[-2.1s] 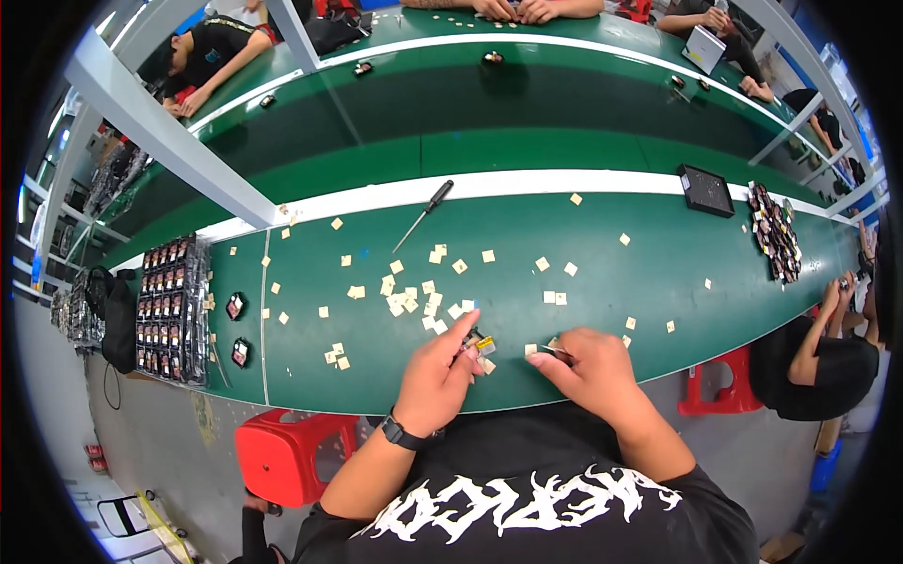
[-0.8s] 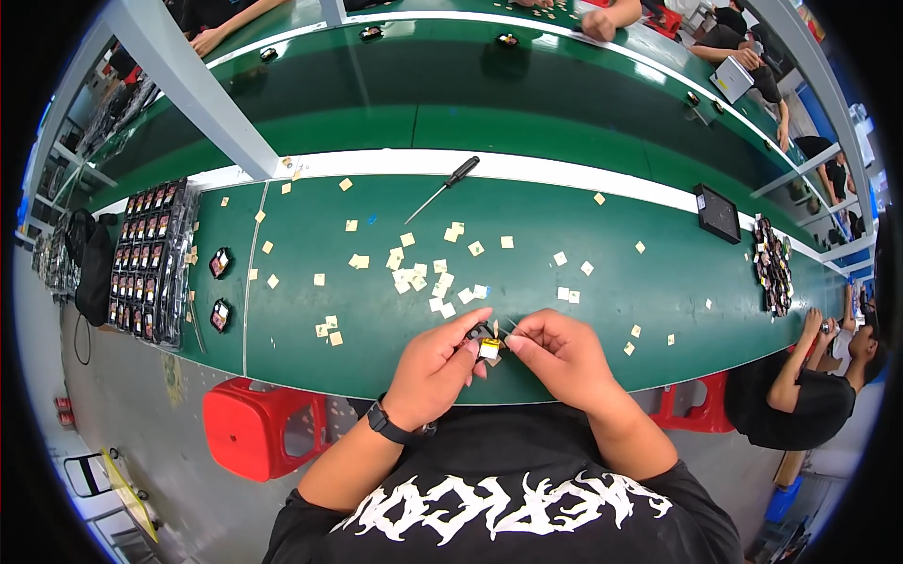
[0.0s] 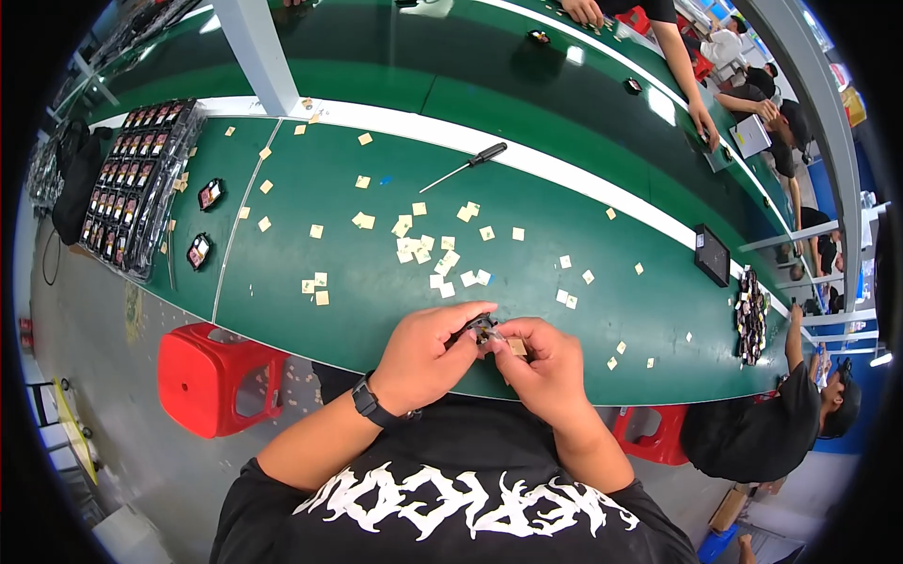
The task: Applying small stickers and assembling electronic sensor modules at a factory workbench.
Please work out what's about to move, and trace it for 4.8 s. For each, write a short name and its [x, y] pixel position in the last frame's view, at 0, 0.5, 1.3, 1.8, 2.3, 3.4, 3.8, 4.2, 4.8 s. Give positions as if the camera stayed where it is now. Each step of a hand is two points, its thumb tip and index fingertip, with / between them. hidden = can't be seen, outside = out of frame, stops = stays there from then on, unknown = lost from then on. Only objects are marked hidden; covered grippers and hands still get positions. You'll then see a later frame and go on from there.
metal tweezers: [508, 343] [510, 317] hidden hidden hidden hidden hidden hidden hidden
black sensor module: [483, 330] [482, 328] [479, 330] [507, 361] [372, 260] [227, 233] [192, 227] stops
black sensor module: hidden hidden hidden hidden hidden hidden [735, 344] [736, 346] [706, 349]
left hand: [469, 334]/[492, 308] [470, 341]/[495, 303] [475, 339]/[493, 317] [466, 378]/[514, 330] [350, 276]/[354, 246] [227, 227]/[217, 227] [360, 309]/[351, 305] [383, 320]/[378, 318] [454, 350]/[448, 331]
right hand: [495, 344]/[491, 331] [490, 340]/[489, 333] [489, 332]/[492, 333] [516, 364]/[522, 360] [574, 370]/[575, 365] [724, 352]/[731, 353] [730, 342]/[744, 344] [730, 341]/[741, 346] [687, 352]/[711, 345]

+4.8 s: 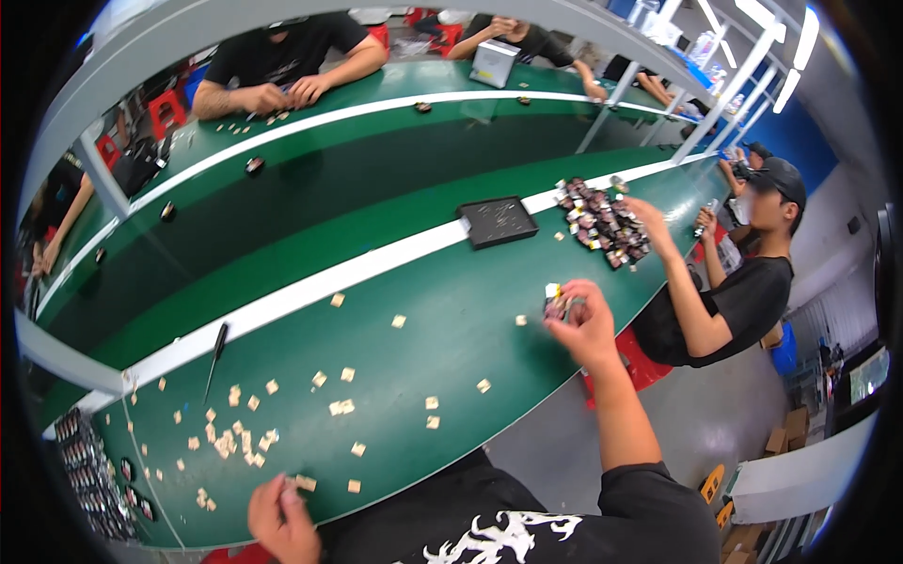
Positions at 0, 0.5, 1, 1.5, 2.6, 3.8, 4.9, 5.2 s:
metal tweezers: hidden [372, 443] [354, 451] [341, 456] [357, 462] [388, 436] hidden hidden
black sensor module: [563, 306] [340, 462] [328, 460] [337, 454] [341, 458] [333, 452] [309, 462] [161, 484]
left hand: [293, 493]/[287, 479] [337, 470]/[333, 436] [327, 472]/[310, 439] [327, 469]/[320, 436] [334, 470]/[329, 448] [335, 464]/[327, 436] [302, 466]/[302, 454] [165, 487]/[158, 479]
right hand: [545, 324]/[565, 298] [369, 469]/[361, 441] [350, 463]/[367, 457] [349, 464]/[353, 457] [347, 466]/[346, 459] [392, 435]/[396, 433] [611, 247]/[617, 246] [615, 244]/[626, 251]

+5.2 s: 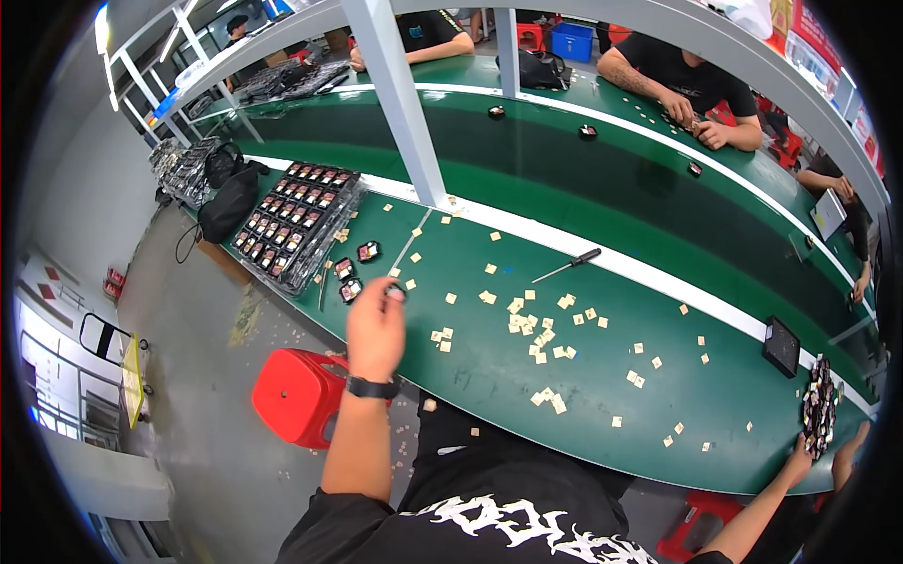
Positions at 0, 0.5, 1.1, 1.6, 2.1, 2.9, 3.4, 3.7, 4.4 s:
metal tweezers: hidden hidden hidden [582, 416] [618, 420] [564, 403] [588, 467] [590, 486] [654, 432]
black sensor module: [394, 293] [346, 314] stops
black sensor module: hidden [805, 448] [727, 396] [562, 388] [544, 388] [547, 395] [559, 432] [581, 452] [634, 415]
left hand: [400, 300]/[397, 288] [342, 315]/[334, 296] [339, 302]/[326, 285] [550, 398]/[563, 370] [539, 393]/[563, 366] [544, 404]/[568, 379] [555, 439]/[590, 414] [568, 460]/[607, 431] [620, 420]/[649, 400]
right hand: [804, 433]/[802, 446] [797, 437]/[797, 450] [706, 405]/[726, 390] [558, 412]/[580, 379] [601, 414]/[617, 429] [578, 424]/[579, 403] [557, 472]/[580, 448] [570, 487]/[592, 464] [640, 428]/[642, 423]

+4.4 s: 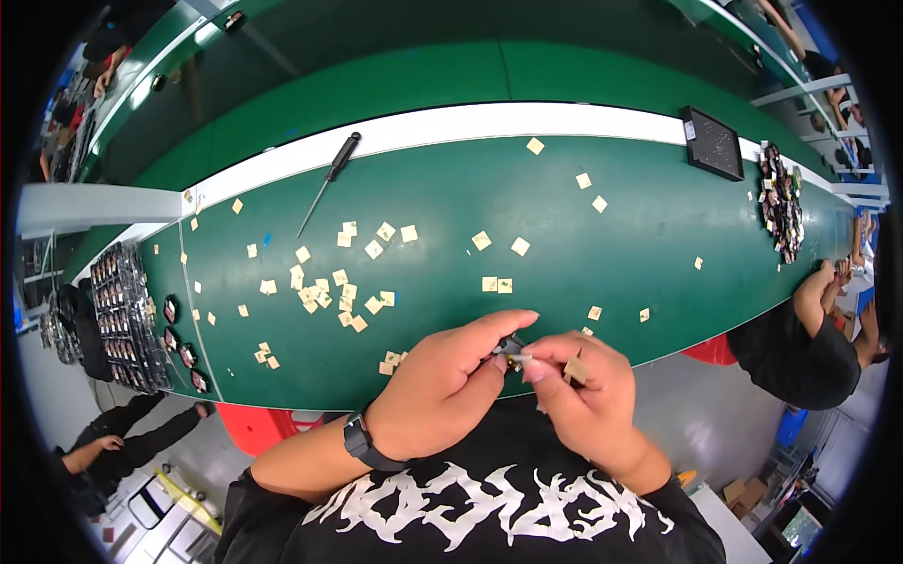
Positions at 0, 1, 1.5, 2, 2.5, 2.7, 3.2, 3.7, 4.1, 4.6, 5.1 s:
metal tweezers: [547, 365] [583, 454] [536, 476] [482, 495] [472, 479] [445, 464] [357, 471] [340, 464] [328, 479] [399, 437] [565, 314]
black sensor module: [508, 351] [532, 482] [490, 469] [444, 475] [375, 431] [347, 416] [323, 410] [314, 413] [289, 418] [230, 363] [139, 308]
left hand: [490, 366]/[525, 316] [531, 481]/[564, 446] [494, 462]/[514, 426] [444, 471]/[468, 429] [385, 448]/[415, 391] [362, 433]/[381, 374] [325, 428]/[347, 383] [319, 429]/[340, 391] [297, 430]/[319, 394] [242, 369]/[241, 343] [143, 306]/[139, 295]
right hand: [525, 367]/[525, 357] [551, 458]/[568, 447] [526, 463]/[527, 452] [476, 462]/[471, 463] [437, 464]/[451, 443] [410, 454]/[436, 430] [381, 437]/[353, 421] [365, 436]/[345, 422] [346, 440]/[318, 438] [399, 396]/[378, 396] [543, 305]/[573, 320]

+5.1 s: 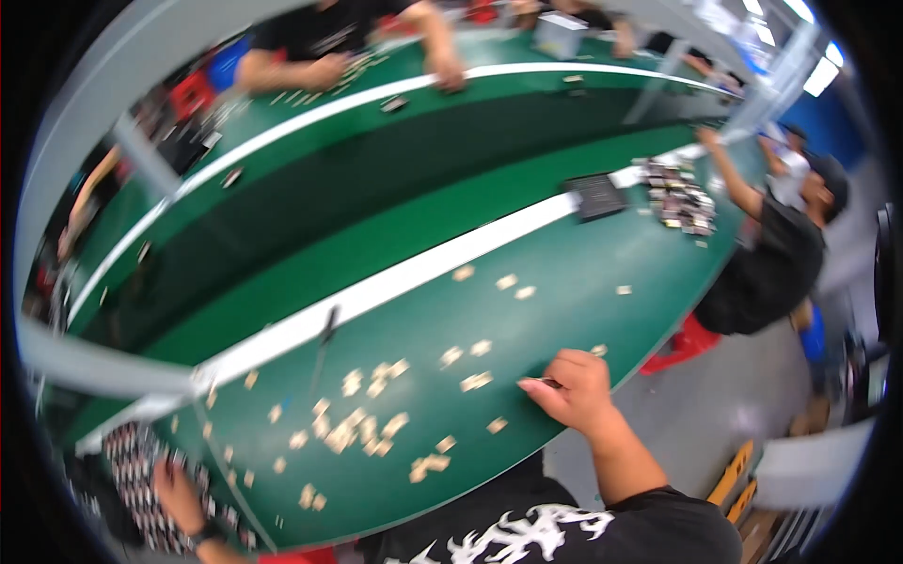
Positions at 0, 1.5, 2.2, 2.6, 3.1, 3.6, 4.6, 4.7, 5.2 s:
metal tweezers: [550, 382] hidden [473, 432] [464, 436] [473, 435] [460, 435] [483, 430] stops
black sensor module: [169, 467] [193, 441] stops
black sensor module: hidden [562, 368] [437, 436] [448, 437] stops
left hand: [173, 465]/[166, 455] [436, 442]/[456, 424] [439, 445]/[433, 413] [439, 445]/[440, 413] [434, 442]/[441, 413] [443, 445]/[443, 408] stops
right hand: [531, 382]/[558, 384] [557, 386]/[573, 346] [484, 439]/[492, 436] [478, 442]/[479, 437] [469, 442]/[473, 436] [486, 440]/[477, 430] [473, 443]/[470, 433] [472, 445]/[470, 435] [463, 441]/[469, 441]

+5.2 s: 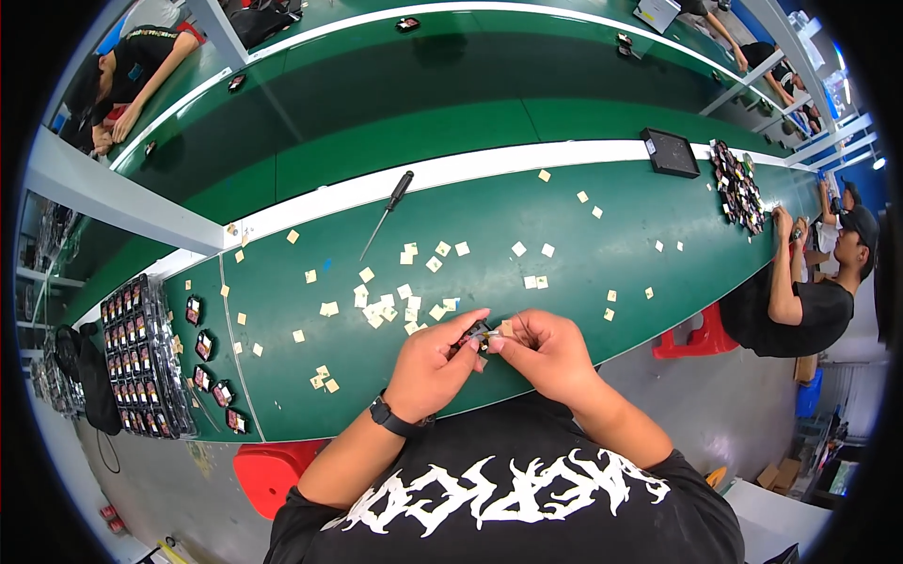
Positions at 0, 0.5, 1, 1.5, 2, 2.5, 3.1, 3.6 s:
metal tweezers: [516, 337] [507, 336] [502, 310] [530, 299] [492, 351] [494, 348] [538, 324] [542, 317]
black sensor module: [477, 336] [474, 334] [476, 335] [460, 328] [456, 318] [451, 316] [462, 334] [366, 409]
left hand: [474, 342]/[484, 310] [471, 349]/[482, 306] [469, 354]/[480, 314] [461, 334]/[469, 300] [457, 330]/[461, 294] [454, 329]/[459, 294] [457, 349]/[461, 310] [360, 438]/[361, 358]
right hand: [495, 344]/[500, 346] [488, 343]/[486, 340] [482, 335]/[500, 327] [501, 308]/[501, 314] [484, 352]/[468, 316] [482, 356]/[462, 316] [522, 340]/[505, 315] [527, 329]/[509, 311]

